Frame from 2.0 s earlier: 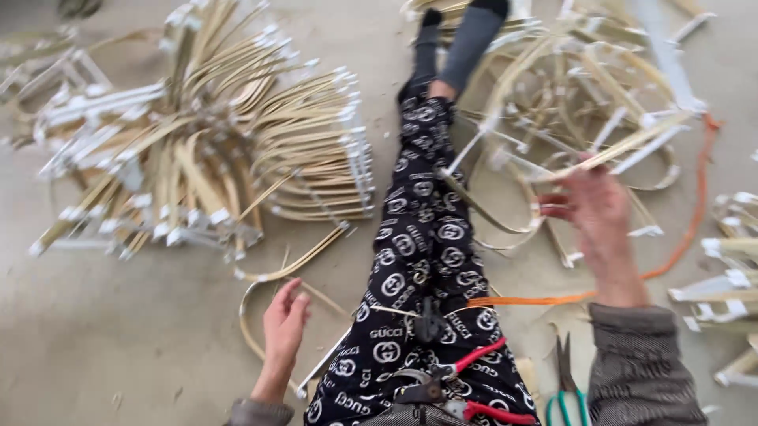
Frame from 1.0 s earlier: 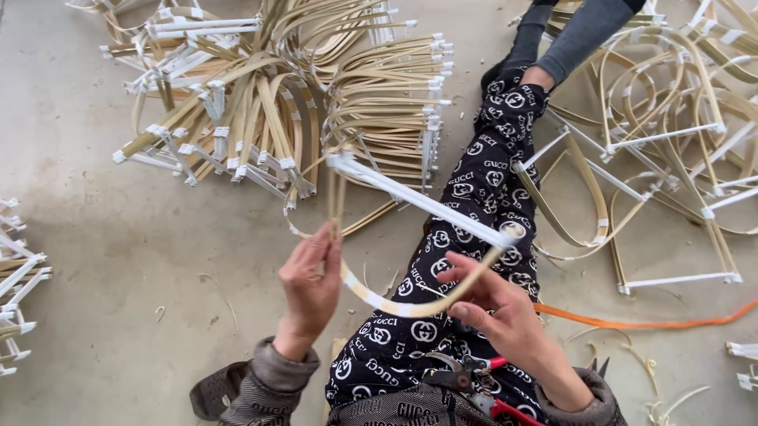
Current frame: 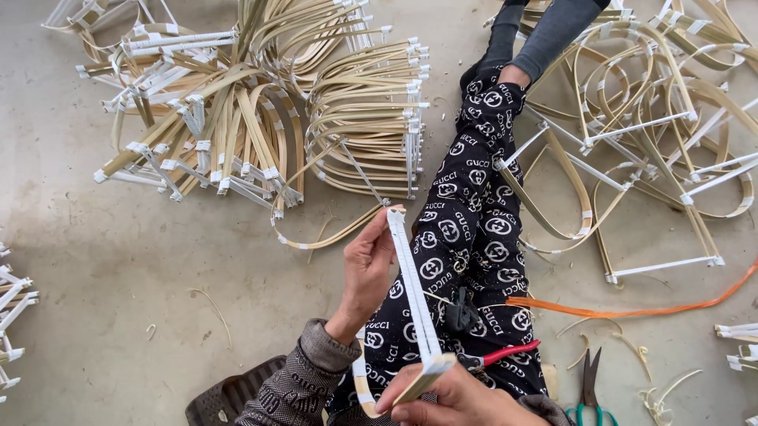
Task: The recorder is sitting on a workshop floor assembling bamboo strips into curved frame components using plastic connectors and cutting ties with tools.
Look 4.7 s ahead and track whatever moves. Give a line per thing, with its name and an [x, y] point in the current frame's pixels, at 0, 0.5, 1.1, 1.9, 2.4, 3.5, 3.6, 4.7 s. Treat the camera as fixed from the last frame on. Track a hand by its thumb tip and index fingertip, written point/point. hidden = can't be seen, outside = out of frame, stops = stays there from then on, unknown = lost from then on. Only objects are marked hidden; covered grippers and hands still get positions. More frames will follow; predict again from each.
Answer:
curved bamboo frame with white crossbar: [403, 325] [413, 289] [390, 327] [384, 360] [451, 377] [335, 314] [327, 305] [431, 333]
red-handled pruning shears: [486, 361] [486, 361] [486, 361] [491, 355] [505, 335] [480, 355] [463, 379] [463, 385]
left hand: [394, 234]/[396, 209] [345, 248]/[346, 208] [446, 269]/[455, 267] [418, 298]/[431, 286] [447, 327]/[464, 313] [388, 258]/[398, 254] [380, 243]/[389, 232] [442, 274]/[459, 249]
right hand: [399, 413]/[388, 411] [458, 308]/[445, 299] [448, 335]/[435, 319] [519, 404]/[496, 336] [517, 349]/[513, 305] [489, 381]/[490, 322] outside/[464, 349] [482, 280]/[461, 306]

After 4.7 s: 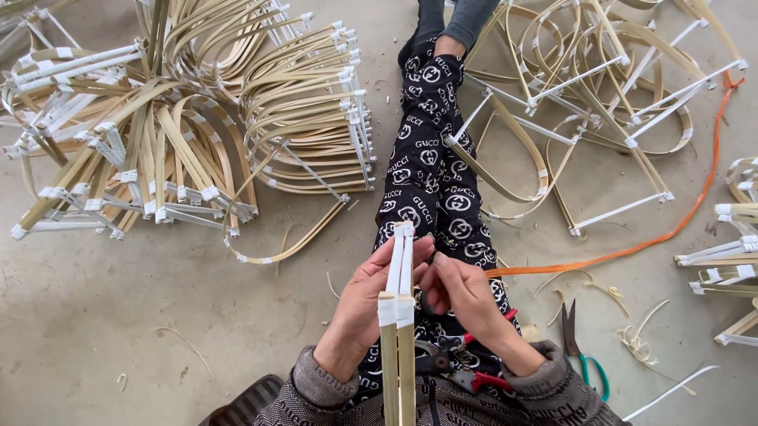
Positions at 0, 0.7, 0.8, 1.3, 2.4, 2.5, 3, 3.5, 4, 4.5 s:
curved bamboo frame with white crossbar: [399, 325] [355, 271] [379, 276] [422, 291] [467, 338] stops
dark-bladed knife: hidden outside outside [602, 379] [456, 339] [458, 343] [444, 349] [451, 335] [454, 339] [449, 349]
left hand: [404, 262]/[417, 233] [382, 316]/[385, 292] [385, 314]/[386, 292] [419, 324]/[430, 309] [387, 361]/[410, 340] [387, 361]/[410, 348] [389, 360]/[412, 338] [389, 373]/[409, 333] stops
right hand: [448, 258]/[433, 288] [624, 373]/[629, 379] [600, 395]/[615, 402] [593, 342]/[586, 313] [455, 322]/[442, 293] [448, 333]/[437, 295] [443, 336]/[429, 303] [451, 319]/[437, 293] [457, 321]/[437, 311] [450, 326]/[431, 307]

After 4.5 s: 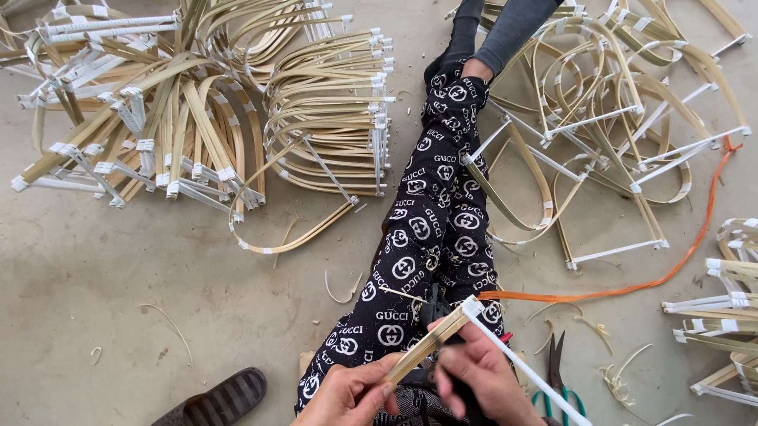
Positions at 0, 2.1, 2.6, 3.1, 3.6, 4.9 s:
curved bamboo frame with white crossbar: [468, 361] hidden hidden [473, 216] [644, 112] [644, 112]
curved bamboo frame with white crossbar: [291, 204] hidden hidden hidden [289, 211] [437, 270]
dark-bladed knife: [456, 373] [522, 332] [544, 370] stops
right hand: [451, 348]/[432, 326] [511, 342]/[527, 307] unknown

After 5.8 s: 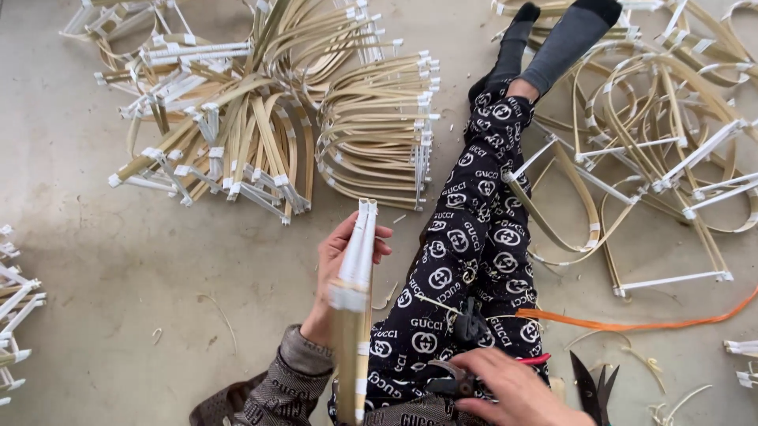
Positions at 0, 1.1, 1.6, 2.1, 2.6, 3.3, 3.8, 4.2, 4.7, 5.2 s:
curved bamboo frame with white crossbar: [353, 308] [437, 382] [438, 391] [440, 398] [399, 332] [428, 335] [607, 125] stops
red-handled pruning shears: [471, 381] [501, 337] [500, 356] [489, 356] [531, 304] [528, 289] [605, 306] [560, 394] [563, 373] [563, 373]
dark grey cloth: [470, 322] [470, 322] [470, 322] [470, 322] [470, 322] [469, 317] [468, 313] [501, 297] [570, 389] outside
left hand: [361, 230]/[371, 212] [453, 337]/[471, 325] [458, 346]/[475, 332] [457, 349]/[476, 339] [371, 289]/[370, 241] [442, 303]/[449, 277] [450, 328]/[460, 317] [463, 307]/[477, 289] [537, 407]/[557, 367] [452, 289]/[470, 270]
right hand: [463, 408]/[455, 362] [521, 356]/[513, 300] [508, 388]/[503, 318] [486, 368]/[487, 335] [495, 325]/[491, 300] [496, 301]/[491, 284] [585, 298]/[585, 286] [545, 412]/[574, 375] [567, 403]/[570, 379] outside

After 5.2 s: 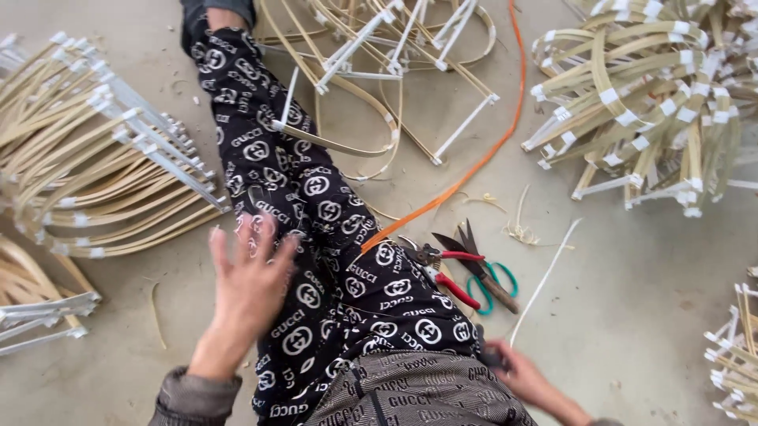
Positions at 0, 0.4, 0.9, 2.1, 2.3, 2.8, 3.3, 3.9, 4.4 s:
curved bamboo frame with white crossbar: hidden [120, 213] [136, 214] [147, 244] [173, 243] [201, 296] [251, 361] [267, 352] [272, 353]
red-handled pruning shears: [438, 266] [438, 266] [438, 266] [431, 266] [426, 261] [440, 223] [369, 232] [358, 270] [321, 263]
left hand: [289, 268]/[292, 239] [318, 328]/[317, 311] [176, 255]/[168, 225] [125, 273]/[132, 256] [134, 287]/[151, 268] [165, 309]/[127, 278] [237, 301]/[254, 277] [207, 298]/[211, 268] [256, 314]/[261, 277]
right hand: [491, 373]/[483, 350] [481, 298]/[476, 285] [338, 217]/[321, 191] [439, 284]/[436, 242] [437, 283]/[432, 239] [430, 247]/[418, 218] [351, 239]/[344, 194] [346, 305]/[337, 291] [299, 296]/[295, 289]

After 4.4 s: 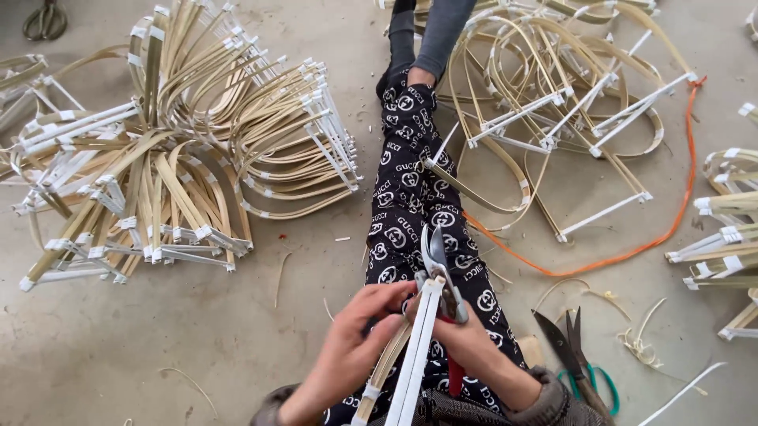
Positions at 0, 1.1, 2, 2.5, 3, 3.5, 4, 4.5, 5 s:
curved bamboo frame with white crossbar: [403, 355] [322, 342] [531, 89] [558, 93] stops
curved bamboo frame with white crossbar: [298, 189] [298, 189] [298, 189] [300, 214] [373, 276] [364, 286] [324, 344] [397, 364] [417, 366]
red-handled pruning shears: [445, 296] [435, 334] [425, 333] [425, 333] [425, 333] [425, 333] [424, 330] [552, 280] [459, 329]
left hand: [397, 317]/[409, 287] [337, 254]/[347, 247] [344, 213]/[338, 198] [317, 232]/[317, 224] [337, 334]/[331, 286] [301, 244]/[291, 211] [347, 269]/[356, 245] [395, 316]/[411, 306] [410, 325]/[424, 307]
right hand: [418, 317]/[414, 309] [436, 375]/[420, 298] [575, 174]/[574, 141] [481, 252]/[469, 234] [418, 249]/[406, 232] [434, 339]/[434, 316] [442, 361]/[420, 296] [496, 291]/[514, 249] [474, 350]/[457, 292]

